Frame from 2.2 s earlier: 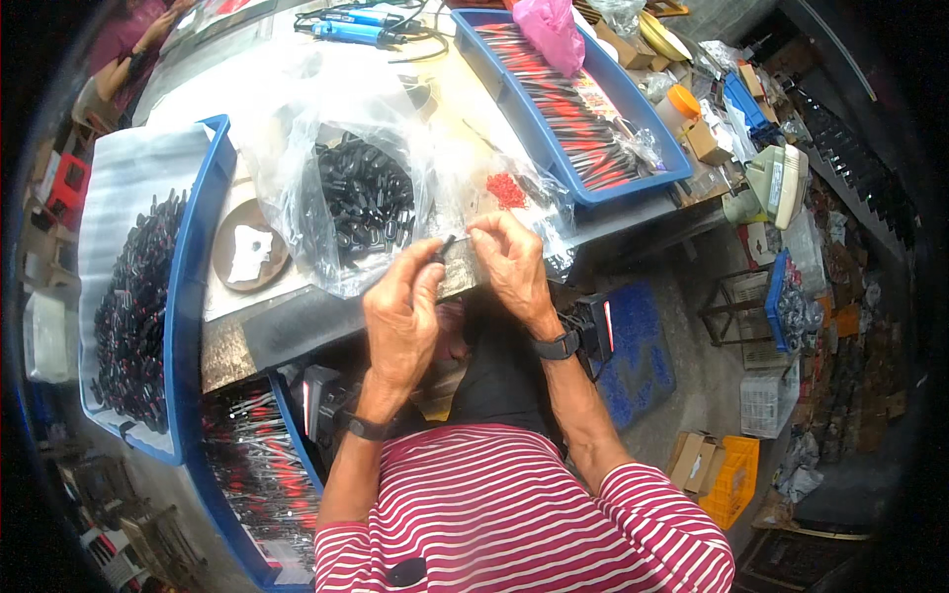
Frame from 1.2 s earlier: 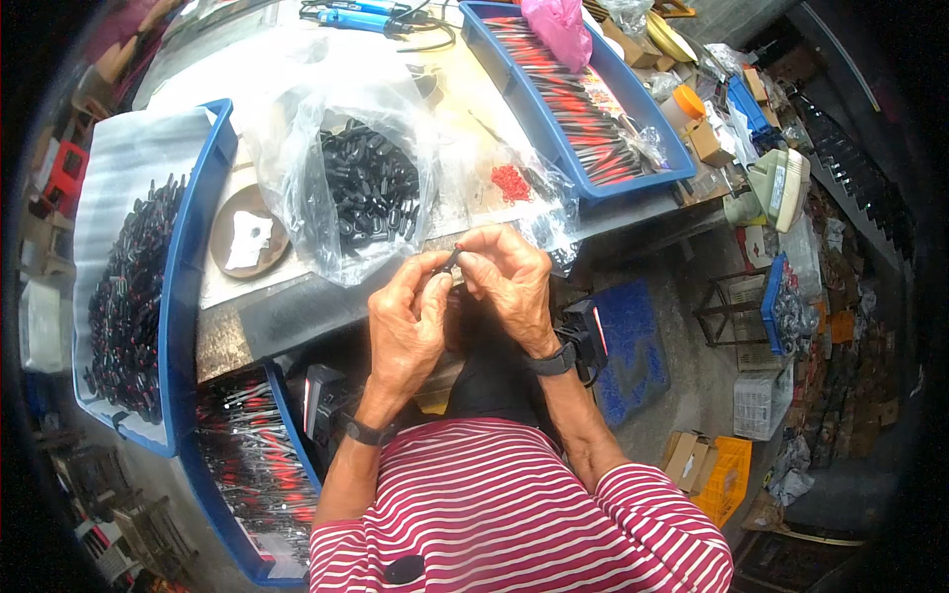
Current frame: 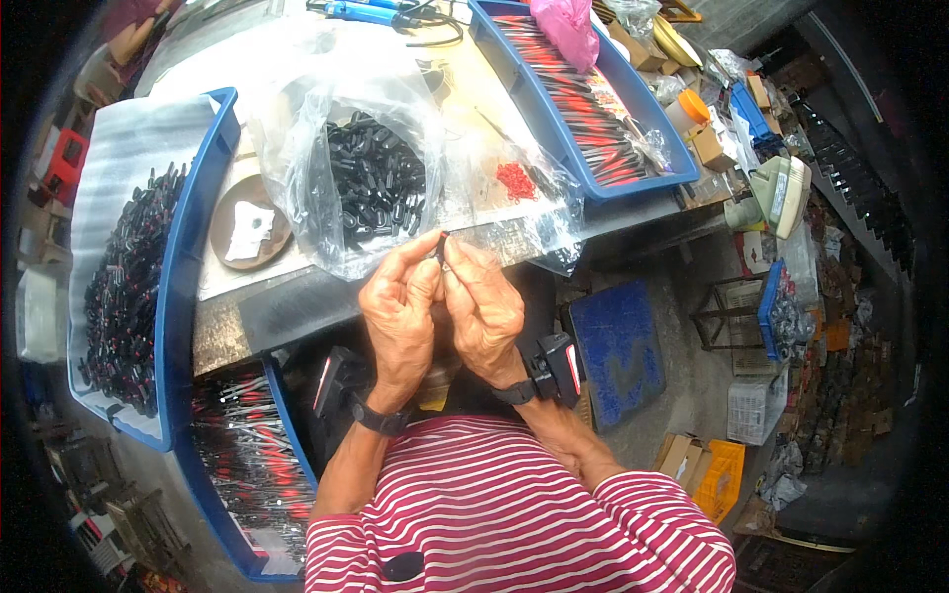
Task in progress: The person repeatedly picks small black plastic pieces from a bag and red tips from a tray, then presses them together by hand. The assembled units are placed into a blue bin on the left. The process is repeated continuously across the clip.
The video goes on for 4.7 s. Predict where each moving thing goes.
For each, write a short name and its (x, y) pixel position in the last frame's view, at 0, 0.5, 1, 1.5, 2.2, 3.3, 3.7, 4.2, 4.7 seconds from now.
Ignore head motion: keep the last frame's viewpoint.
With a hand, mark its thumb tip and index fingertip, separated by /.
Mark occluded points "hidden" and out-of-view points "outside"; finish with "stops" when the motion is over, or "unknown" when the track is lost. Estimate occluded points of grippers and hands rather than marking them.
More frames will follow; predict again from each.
small black plastic piece: (442, 249) (439, 287) (434, 297) (437, 310) hidden hidden hidden hidden hidden
tiny red tip: (445, 236) (452, 275) (436, 292) hidden hidden hidden hidden hidden hidden
left hand: (434, 260)/(435, 232) (437, 296)/(443, 275) (420, 311)/(418, 298) (424, 319)/(423, 310) (316, 298)/(313, 270) (124, 320)/(118, 312) (169, 293)/(151, 274) (377, 220)/(381, 200) (376, 209)/(393, 191)
right hand: (456, 271)/(452, 244) (462, 275)/(457, 266) (456, 294)/(453, 287) (451, 307)/(447, 299) (490, 254)/(480, 244) (529, 199)/(532, 197) (534, 201)/(533, 197) (525, 220)/(527, 215) (502, 239)/(503, 237)

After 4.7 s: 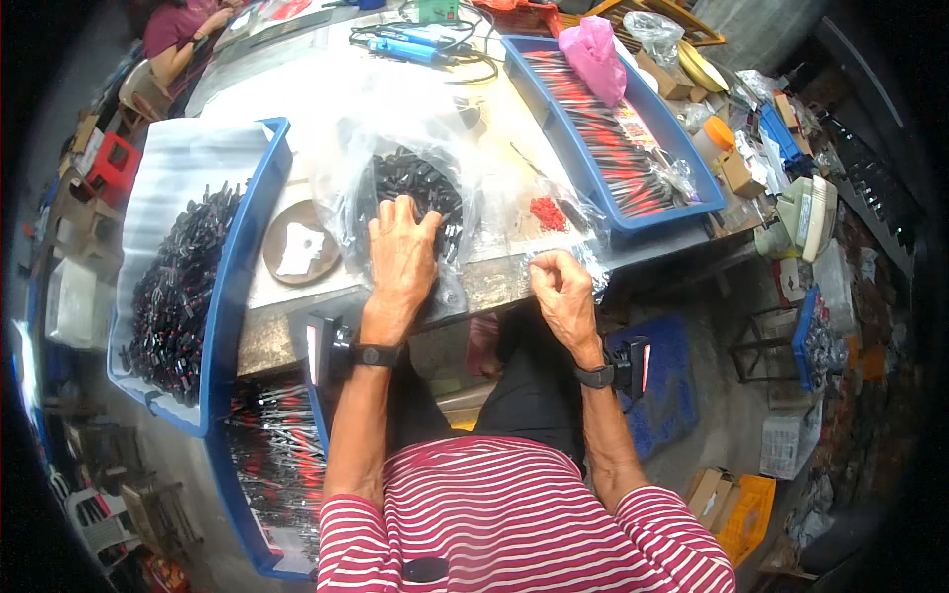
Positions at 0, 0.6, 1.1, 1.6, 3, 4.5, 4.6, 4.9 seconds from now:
small black plastic piece: hidden (428, 229) (474, 293) (475, 301) (462, 289) (465, 341) (464, 341) (432, 315)
tiny red tip: hidden (509, 268) (489, 282) (484, 292) (465, 279) hidden hidden hidden
left hand: (418, 237)/(434, 221) (426, 238)/(423, 229) (462, 304)/(455, 300) (469, 316)/(477, 299) (459, 300)/(463, 280) (457, 345)/(449, 342) (457, 345)/(450, 342) (424, 318)/(421, 308)
right hand: (534, 268)/(535, 267) (510, 274)/(509, 273) (491, 287)/(490, 282) (489, 296)/(487, 287) (474, 311)/(475, 284) (474, 344)/(469, 334) (471, 344)/(465, 333) (476, 318)/(469, 301)

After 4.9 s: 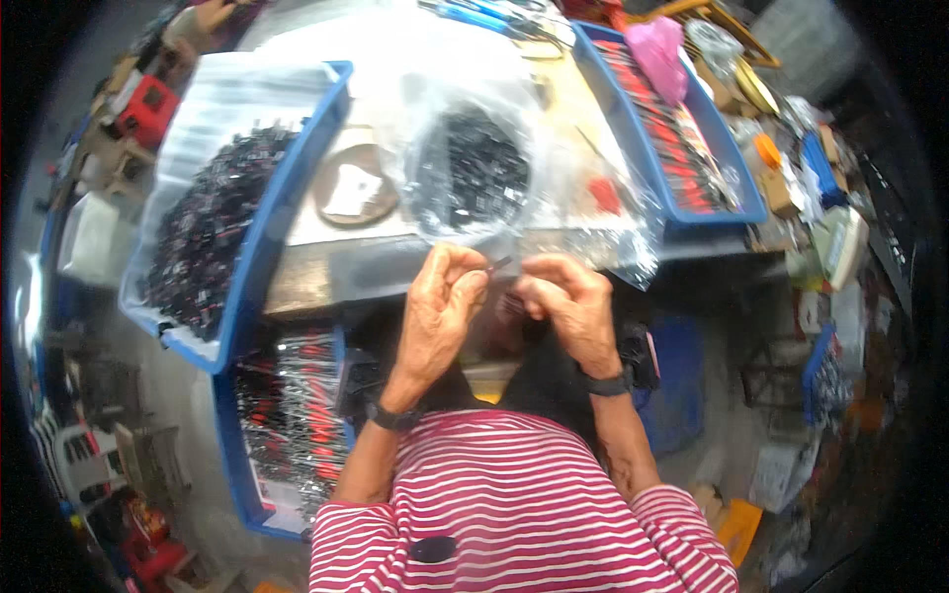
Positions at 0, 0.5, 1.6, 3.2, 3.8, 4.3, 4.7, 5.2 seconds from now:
left hand: (482, 273)/(480, 263) (239, 200)/(208, 208) (452, 252)/(463, 235) (490, 214)/(496, 200) (487, 224)/(498, 200) (473, 213)/(480, 195) (454, 230)/(469, 213) (517, 236)/(510, 234)
right hand: (530, 283)/(524, 265) (587, 258)/(578, 248) (598, 211)/(600, 209) (600, 228)/(604, 221) (601, 224)/(605, 221) (604, 223)/(606, 221) (604, 226)/(608, 219) (580, 235)/(580, 231)

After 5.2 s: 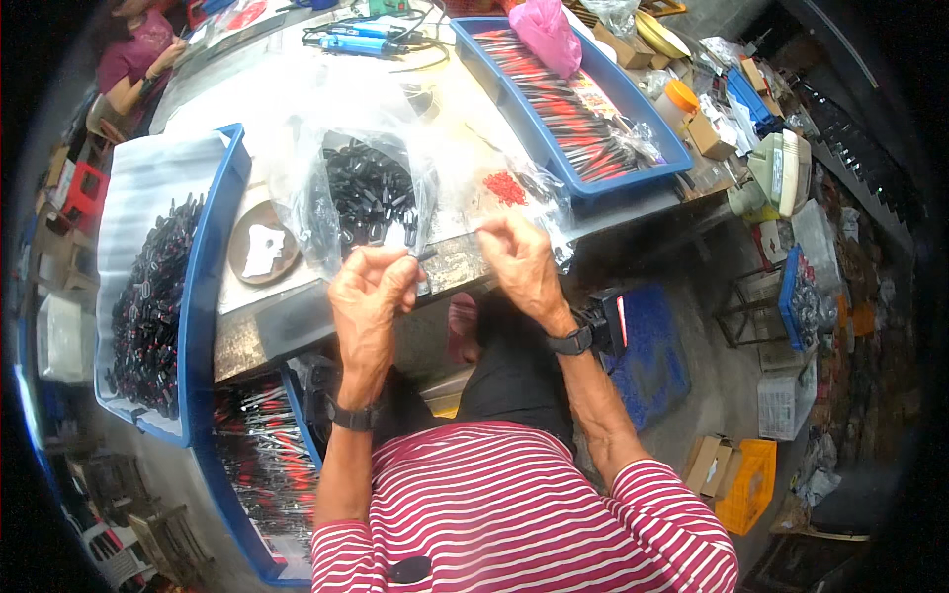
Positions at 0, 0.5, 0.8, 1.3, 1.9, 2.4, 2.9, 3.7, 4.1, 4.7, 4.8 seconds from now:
small black plastic piece: (424, 256) (444, 270) (441, 275) (437, 278) (422, 273) (421, 270) (441, 295) hidden hidden hidden hidden
tiny red tip: (476, 231) (452, 263) (450, 267) (438, 265) (423, 263) (424, 261) (445, 289) hidden hidden hidden hidden
left hand: (408, 258)/(404, 257) (427, 277)/(421, 283) (428, 282)/(424, 281) (431, 290)/(433, 263) (418, 287)/(420, 269) (414, 275)/(422, 265) (428, 302)/(439, 295) (425, 316)/(412, 320) (281, 278)/(283, 277) (190, 287)/(160, 281) (215, 283)/(187, 266)
right hand: (483, 237)/(483, 232) (458, 266)/(454, 259) (456, 274)/(452, 264) (445, 282)/(443, 268) (437, 286)/(431, 272) (442, 295)/(434, 267) (456, 293)/(449, 285) (436, 319)/(427, 310) (490, 241)/(484, 227) (514, 208)/(506, 196) (515, 209)/(507, 198)

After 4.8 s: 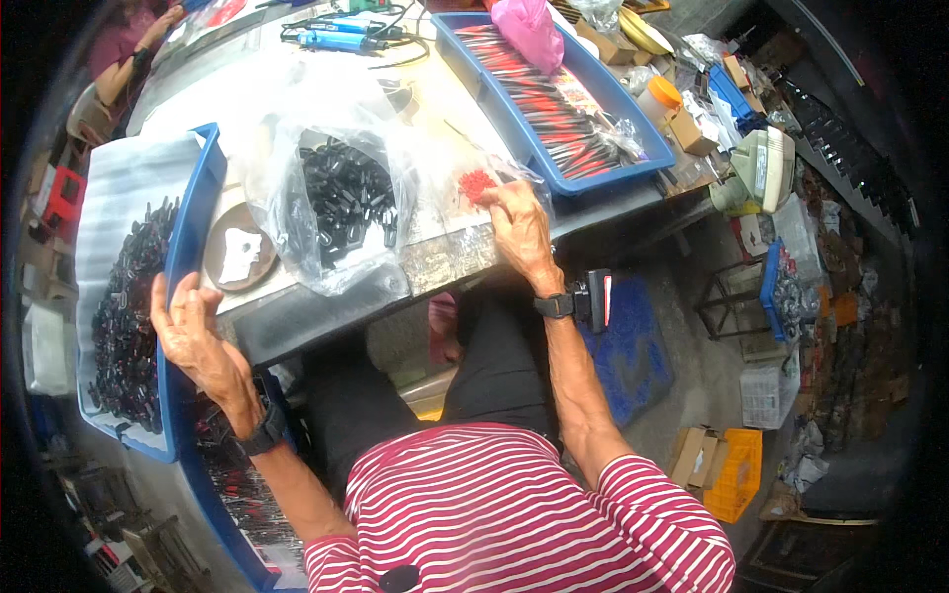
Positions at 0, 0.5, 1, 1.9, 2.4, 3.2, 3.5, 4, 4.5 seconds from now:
left hand: (192, 291)/(164, 274) (276, 304)/(270, 275) (297, 313)/(295, 288) (314, 318)/(317, 297) (314, 322)/(317, 302) (338, 317)/(344, 297) (353, 290)/(358, 269) (393, 233)/(396, 212) (387, 223)/(380, 211)
right hand: (496, 207)/(488, 196) (496, 212)/(488, 201) (492, 218)/(483, 206) (488, 224)/(478, 214) (490, 224)/(485, 217) (480, 221)/(481, 217) (491, 219)/(491, 217) (496, 230)/(497, 227) (487, 234)/(487, 229)

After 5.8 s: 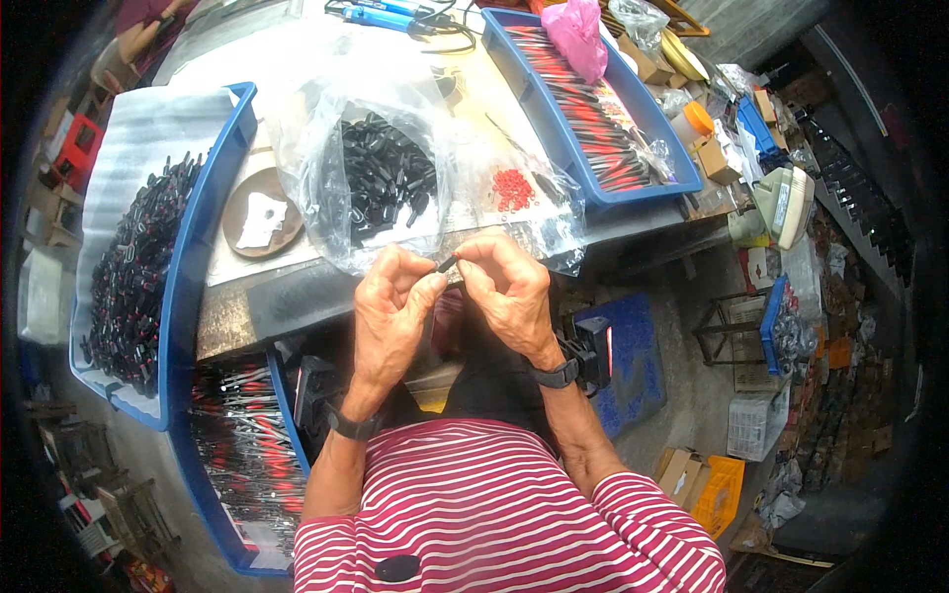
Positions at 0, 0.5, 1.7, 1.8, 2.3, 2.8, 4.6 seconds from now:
small black plastic piece: (445, 264) (448, 264) (452, 288) (451, 294) (445, 304) (440, 299) hidden
tiny red tip: (457, 256) (452, 252) (456, 284) (456, 289) (447, 299) hidden hidden
left hand: (443, 280)/(432, 271) (444, 277)/(445, 246) (442, 294)/(450, 287) (443, 298)/(450, 292) (437, 310)/(427, 305) (426, 306)/(418, 300) (414, 215)/(418, 183)
right hand: (463, 268)/(463, 255) (458, 268)/(458, 250) (466, 287)/(462, 277) (465, 293)/(461, 284) (462, 308)/(455, 297) (442, 307)/(433, 291) (516, 209)/(520, 209)

